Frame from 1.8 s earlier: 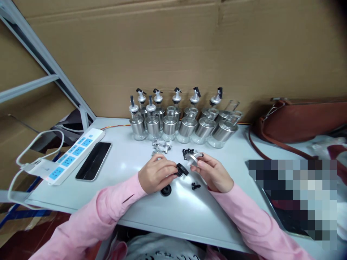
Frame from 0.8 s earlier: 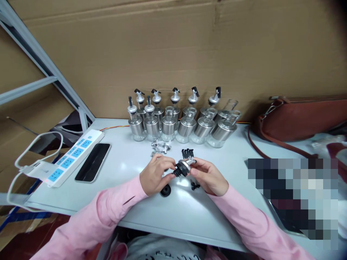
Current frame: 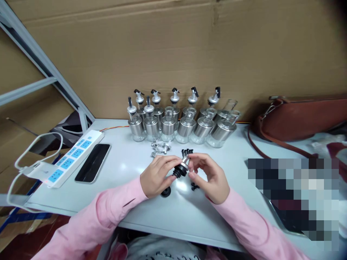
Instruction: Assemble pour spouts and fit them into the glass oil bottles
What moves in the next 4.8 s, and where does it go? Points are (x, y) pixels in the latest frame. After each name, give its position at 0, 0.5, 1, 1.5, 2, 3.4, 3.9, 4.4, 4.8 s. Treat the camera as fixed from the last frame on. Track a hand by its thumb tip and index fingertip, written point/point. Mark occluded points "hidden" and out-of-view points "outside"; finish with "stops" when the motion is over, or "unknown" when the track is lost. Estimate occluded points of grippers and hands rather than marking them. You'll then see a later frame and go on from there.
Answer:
silver pour spout: (185, 163) (181, 164) (179, 164) (179, 164) (178, 166) (179, 171) (181, 165) (177, 166) (174, 166)
black ribbed stopper: (180, 170) (179, 172) (179, 174) (181, 174) (179, 177) (180, 179) (178, 174) (175, 174) (170, 175)
left hand: (176, 177)/(184, 162) (180, 183)/(183, 162) (177, 181)/(176, 170) (179, 181)/(175, 170) (180, 182)/(174, 172) (179, 183)/(174, 178) (175, 178)/(180, 167) (175, 178)/(179, 169) (170, 177)/(176, 171)
right hand: (187, 171)/(189, 157) (185, 173)/(186, 169) (184, 179)/(182, 166) (186, 181)/(180, 167) (187, 181)/(180, 169) (187, 182)/(183, 175) (183, 175)/(184, 172) (194, 160)/(192, 159) (197, 161)/(197, 163)

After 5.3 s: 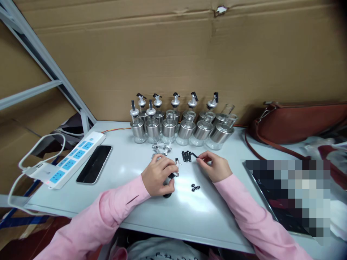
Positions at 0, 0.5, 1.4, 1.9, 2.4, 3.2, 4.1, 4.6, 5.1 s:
silver pour spout: (177, 168) (178, 169) (179, 170) (178, 170) (176, 168) (178, 170) (179, 176) (179, 179) (180, 181)
black ribbed stopper: (172, 176) (173, 178) (172, 177) (173, 177) (170, 175) (171, 177) (170, 182) (170, 184) (170, 187)
black spout lever: (194, 155) (184, 158) (185, 163) (183, 164) (185, 161) (184, 163) (186, 170) (186, 174) (188, 176)
left hand: (170, 179)/(177, 173) (172, 179)/(178, 175) (173, 177)/(179, 174) (175, 177)/(179, 174) (170, 176)/(177, 173) (172, 176)/(178, 174) (171, 181)/(178, 181) (171, 184)/(177, 184) (172, 187)/(178, 186)
right hand: (197, 160)/(198, 162) (188, 169)/(193, 170) (184, 172)/(190, 174) (183, 175)/(188, 177) (187, 170)/(193, 174) (183, 173)/(189, 177) (187, 179)/(181, 173) (186, 183)/(181, 177) (187, 185)/(183, 178)

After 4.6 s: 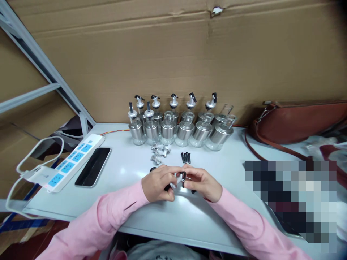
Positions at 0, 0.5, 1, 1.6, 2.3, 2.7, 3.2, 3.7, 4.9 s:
silver pour spout: (177, 181) (178, 184) (183, 177) (194, 172) (205, 160) (206, 156) (204, 155) (204, 153) (192, 158)
black ribbed stopper: (168, 187) (169, 189) (175, 178) (184, 171) (194, 161) (201, 160) (201, 160) (198, 159) (190, 163)
black spout lever: (183, 177) (184, 179) (190, 172) (205, 168) (216, 156) (213, 151) (207, 150) (209, 150) (194, 152)
glass oil bottle with steel sleeve: (167, 131) (167, 131) (167, 131) (170, 129) (175, 134) (183, 191) (182, 202) (184, 203) (184, 207)
left hand: (169, 187)/(175, 187) (171, 190)/(176, 188) (174, 181)/(178, 168) (169, 133)/(175, 120) (180, 135)/(179, 116) (188, 171)/(187, 151) (193, 187)/(198, 176) (195, 191)/(185, 173) (199, 203)/(186, 155)
right hand: (184, 186)/(179, 179) (185, 188)/(181, 180) (190, 179)/(183, 171) (199, 171)/(193, 165) (209, 158)/(203, 155) (212, 153)/(206, 147) (211, 150)/(208, 147) (206, 158)/(210, 148) (194, 177)/(192, 159)

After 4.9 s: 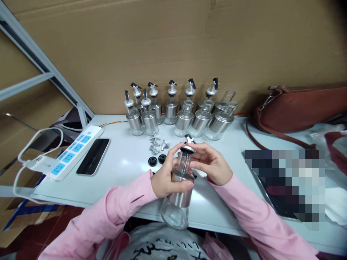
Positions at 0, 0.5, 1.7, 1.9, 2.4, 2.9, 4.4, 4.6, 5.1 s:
silver pour spout: (188, 145) (188, 149) (167, 98) (166, 103) (166, 99) stops
black spout lever: (190, 138) (190, 141) (165, 90) (165, 95) (165, 92) stops
glass oil bottle with steel sleeve: (179, 192) (179, 193) (169, 120) stops
silver pour spout: (163, 144) (163, 144) (163, 144) (163, 144) (163, 144) (163, 144) (178, 158) (178, 159) (182, 165)
left hand: (194, 188)/(183, 144) (193, 187)/(183, 150) (177, 117)/(165, 94) (175, 119)/(164, 99) (166, 123)/(162, 102) (164, 146)/(166, 140) (176, 157)/(174, 152) (177, 157)/(176, 155) (187, 179)/(179, 164)
right hand: (190, 165)/(189, 147) (190, 164)/(189, 151) (217, 147)/(207, 140) (218, 148)/(206, 142) (218, 147)/(207, 143) (211, 147)/(202, 144) (184, 166)/(182, 161) (184, 162)/(182, 159) (186, 158)/(183, 159)

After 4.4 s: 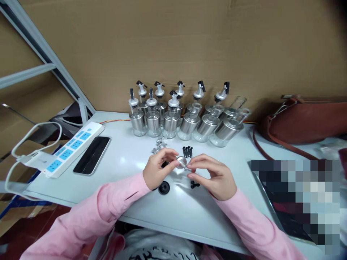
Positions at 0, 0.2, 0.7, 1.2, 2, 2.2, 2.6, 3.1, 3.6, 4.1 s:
silver pour spout: (182, 164) (183, 165) (187, 172) stops
small black plug: hidden hidden hidden hidden hidden (193, 182) (193, 182) (194, 183) (190, 174) hidden
left hand: (181, 163)/(178, 157) (182, 163)/(180, 161) (191, 188)/(183, 170) (187, 181)/(183, 168) (190, 187)/(180, 172) stops
right hand: (189, 173)/(187, 168) (189, 169)/(187, 166) (191, 165)/(188, 165) (191, 164)/(188, 160) (189, 166)/(186, 165) (189, 166)/(185, 164) (189, 175)/(190, 177) (191, 180)/(192, 179) (191, 176)/(189, 175) (191, 166)/(191, 168)

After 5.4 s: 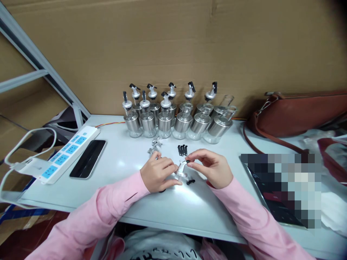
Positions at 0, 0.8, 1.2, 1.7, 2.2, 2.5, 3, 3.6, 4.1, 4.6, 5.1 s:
silver pour spout: (181, 170) (182, 171) (182, 171) (181, 171) (186, 162) (186, 162) (185, 164) (185, 168) (185, 167) (187, 166) (190, 153)
black ribbed stopper: hidden hidden hidden hidden hidden (161, 163) (171, 161) (177, 163) stops
left hand: (183, 184)/(176, 171) (184, 186)/(178, 170) (185, 186)/(178, 171) (186, 186)/(176, 172) (169, 159)/(168, 162) (165, 164)/(167, 160) (171, 164)/(175, 160) (175, 172)/(176, 165) (171, 165)/(170, 164) stops
right hand: (187, 164)/(188, 159) (189, 159)/(179, 167) (189, 160)/(179, 165) (180, 167)/(183, 169) (187, 160)/(188, 163) (186, 159)/(188, 163) (186, 160)/(184, 161) (186, 164)/(182, 164) (186, 165)/(183, 164) (189, 163)/(185, 164) (193, 152)/(191, 153)

